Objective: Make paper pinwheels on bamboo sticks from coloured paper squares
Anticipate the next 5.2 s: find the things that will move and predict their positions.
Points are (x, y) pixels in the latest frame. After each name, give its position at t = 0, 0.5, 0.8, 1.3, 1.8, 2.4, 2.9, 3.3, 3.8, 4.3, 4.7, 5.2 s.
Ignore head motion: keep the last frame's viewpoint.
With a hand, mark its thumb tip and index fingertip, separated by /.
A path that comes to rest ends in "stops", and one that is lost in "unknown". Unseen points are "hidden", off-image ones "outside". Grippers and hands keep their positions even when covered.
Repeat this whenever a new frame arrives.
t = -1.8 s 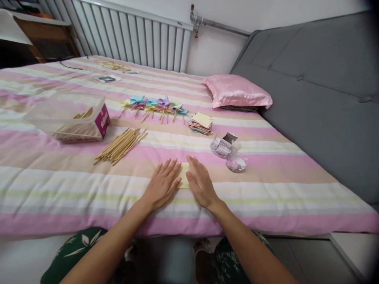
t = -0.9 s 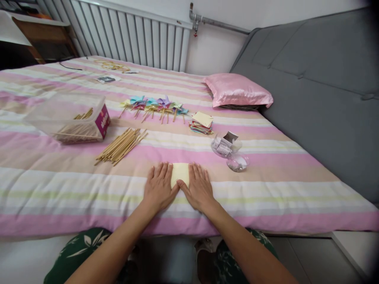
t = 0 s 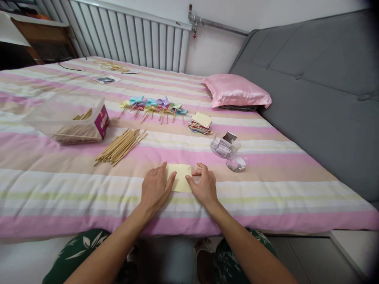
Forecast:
pale yellow paper square: (179, 177) (178, 180) (179, 179) (177, 169) (181, 173) (181, 174) (181, 174) (181, 174) (181, 174) (182, 174) (180, 172) (178, 179)
left hand: (174, 173)/(167, 163) (170, 174)/(165, 163) (172, 173)/(167, 163) (176, 177)/(166, 163) (178, 183)/(169, 170) (180, 179)/(179, 164) (180, 180)/(178, 166) (181, 180)/(172, 163) (179, 179)/(170, 161) (179, 179)/(170, 160) (173, 169)/(163, 156) (175, 172)/(178, 173)
right hand: (189, 176)/(196, 164) (192, 175)/(196, 164) (192, 172)/(197, 164) (193, 173)/(197, 163) (195, 171)/(200, 162) (179, 181)/(182, 164) (178, 181)/(186, 165) (182, 178)/(191, 163) (191, 174)/(199, 160) (192, 173)/(198, 161) (193, 170)/(197, 160) (190, 173)/(194, 162)

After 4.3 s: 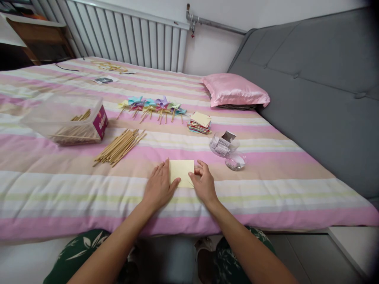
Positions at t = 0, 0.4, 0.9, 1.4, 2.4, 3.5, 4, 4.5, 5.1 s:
pale yellow paper square: (181, 174) (179, 172) (177, 179) (177, 180) (172, 172) (171, 180) (172, 182) stops
left hand: (178, 179)/(169, 160) (172, 169)/(163, 156) (174, 172)/(177, 173) (176, 176)/(178, 174) (169, 170)/(171, 166) (170, 175)/(172, 179) (172, 177)/(173, 181) (173, 178)/(175, 181) (176, 182)/(177, 182)
right hand: (191, 172)/(197, 160) (192, 170)/(196, 160) (189, 173)/(193, 162) (189, 174)/(191, 164) (184, 184)/(177, 179) (178, 193)/(177, 188) (178, 189)/(179, 192) (179, 185)/(182, 189) (178, 185)/(183, 190)

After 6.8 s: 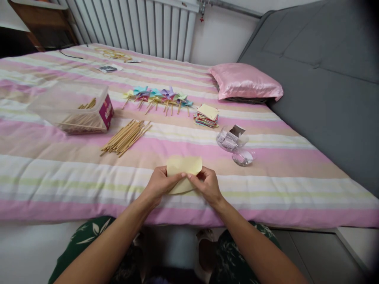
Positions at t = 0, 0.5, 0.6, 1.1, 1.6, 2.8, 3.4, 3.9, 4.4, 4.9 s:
pale yellow paper square: (184, 174) (186, 181) (187, 183) (186, 184) (181, 174) (179, 172) (181, 173) (182, 174) stops
left hand: (187, 174)/(187, 171) (185, 175)/(185, 179) (187, 180)/(186, 182) (188, 185)/(187, 184) (181, 173)/(180, 171) (177, 171)/(178, 170) (182, 173)/(180, 173) (185, 173)/(183, 173) (187, 174)/(186, 174) (187, 175)/(186, 174)
right hand: (188, 175)/(188, 175) (191, 181)/(188, 178) (190, 182)/(189, 181) (190, 184)/(187, 183) (198, 168)/(198, 157) (186, 184)/(183, 182) (186, 177)/(187, 179) (187, 175)/(190, 178) (188, 174)/(193, 180) (188, 173)/(194, 180)

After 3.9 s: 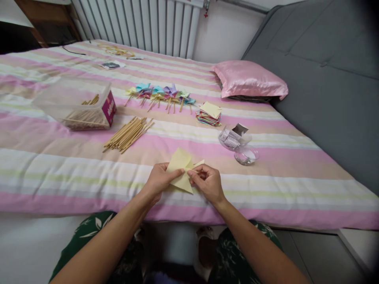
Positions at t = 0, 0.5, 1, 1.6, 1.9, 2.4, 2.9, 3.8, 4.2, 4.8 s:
pale yellow paper square: (184, 171) (186, 171) (186, 172) (186, 169) (187, 169) (190, 173) (189, 177) (178, 164) (180, 167) (183, 168)
left hand: (187, 170)/(185, 171) (189, 171)/(187, 172) (189, 172)/(188, 171) (186, 169)/(187, 167) (188, 169)/(189, 167) (190, 174)/(191, 173) (190, 177)/(189, 174) (176, 161)/(175, 157) (180, 165)/(180, 161) (184, 168)/(182, 166)
right hand: (189, 172)/(191, 175) (190, 171)/(195, 177) (190, 171)/(196, 178) (189, 173)/(204, 155) (190, 173)/(190, 171) (194, 172)/(195, 175) (191, 175)/(191, 176) (192, 179)/(186, 172) (185, 182)/(183, 178) (189, 173)/(189, 175)

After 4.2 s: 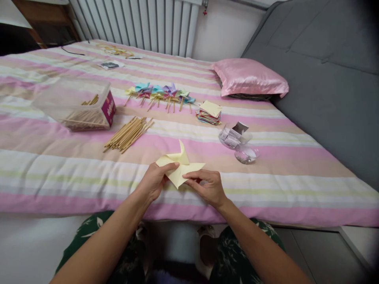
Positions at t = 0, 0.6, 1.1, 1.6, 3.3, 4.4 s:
pale yellow paper square: (181, 166) (184, 167) (184, 168) (187, 168) (188, 178) (189, 177)
left hand: (181, 164)/(180, 160) (185, 167)/(183, 165) (188, 168)/(184, 172) (190, 170)/(189, 168) (188, 173)/(187, 177) (190, 177)/(186, 180)
right hand: (186, 181)/(183, 177) (189, 172)/(189, 174) (190, 170)/(191, 174) (192, 169)/(193, 175) (190, 179)/(193, 180) (190, 179)/(193, 181)

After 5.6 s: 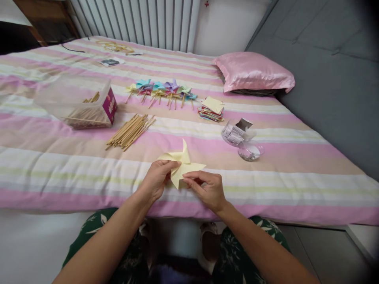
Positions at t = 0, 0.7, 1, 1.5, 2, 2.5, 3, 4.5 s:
left hand: (183, 163)/(181, 168) (189, 165)/(185, 171) (190, 166)/(187, 171) (189, 167)/(186, 174) (182, 162)/(181, 163) (179, 162)/(176, 166) (178, 162)/(173, 169) (179, 162)/(178, 165)
right hand: (185, 181)/(182, 177) (192, 170)/(193, 173) (192, 170)/(193, 173) (193, 168)/(192, 170) (206, 157)/(209, 154) (247, 154)/(247, 153) (246, 154)/(246, 153) (242, 156)/(248, 152)

